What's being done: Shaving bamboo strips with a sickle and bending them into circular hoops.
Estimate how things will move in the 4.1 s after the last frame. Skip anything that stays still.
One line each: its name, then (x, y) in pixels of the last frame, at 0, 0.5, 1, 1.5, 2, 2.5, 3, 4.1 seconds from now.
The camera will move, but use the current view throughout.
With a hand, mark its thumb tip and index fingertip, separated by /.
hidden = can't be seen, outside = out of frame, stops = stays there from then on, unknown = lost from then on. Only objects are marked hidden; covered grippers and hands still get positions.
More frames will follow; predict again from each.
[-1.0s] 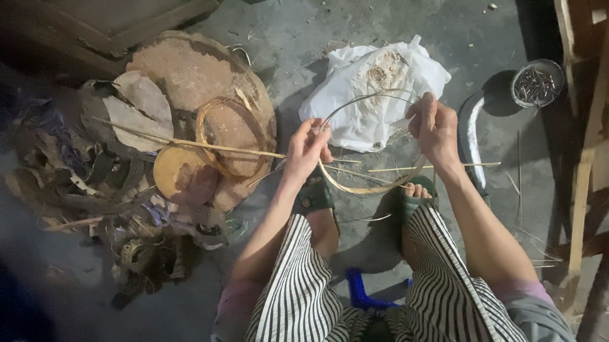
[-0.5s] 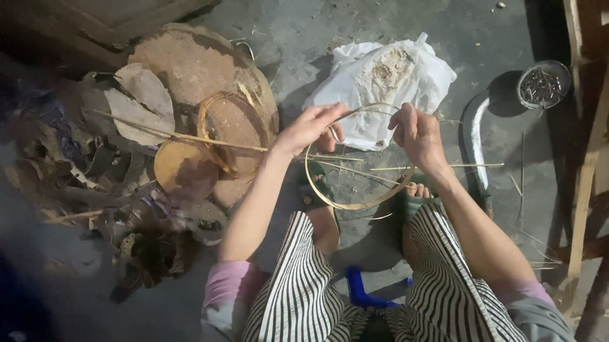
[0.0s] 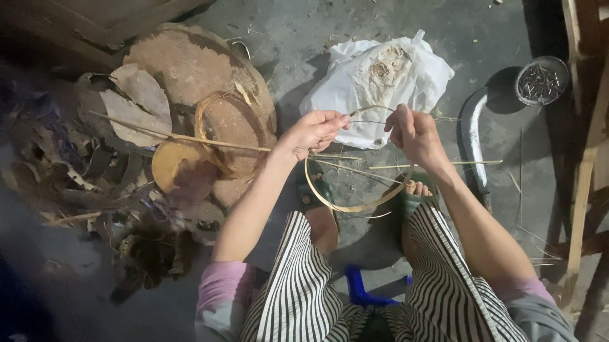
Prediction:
thin bamboo strip hoop: (361, 158) (362, 158) (365, 155) (364, 157) (367, 153) (386, 125) (384, 117) (375, 112)
left hand: (345, 116)/(345, 128) (350, 119)/(346, 128) (348, 121)/(341, 127) (350, 122)/(336, 125) (355, 117)/(339, 124) (338, 105)/(342, 69) (320, 105)/(326, 131) (304, 97)/(317, 115)
right hand: (402, 103)/(385, 129) (426, 98)/(393, 138) (398, 111)/(393, 128) (388, 126)/(388, 123) (394, 119)/(392, 117) (441, 96)/(422, 110) (443, 97)/(423, 115) (428, 95)/(415, 102)

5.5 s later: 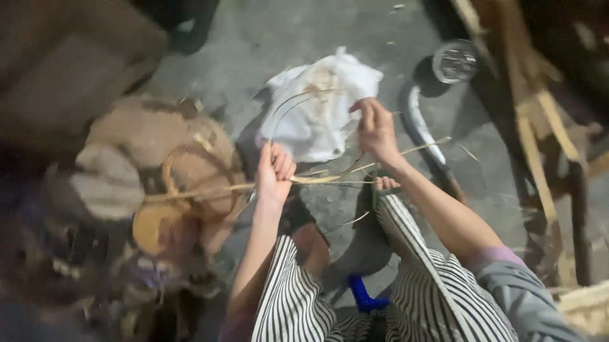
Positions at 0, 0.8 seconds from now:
thin bamboo strip hoop: (319, 136) outside
left hand: (263, 138)/(271, 159) (278, 167)/(285, 161)
right hand: (363, 105)/(350, 111) outside

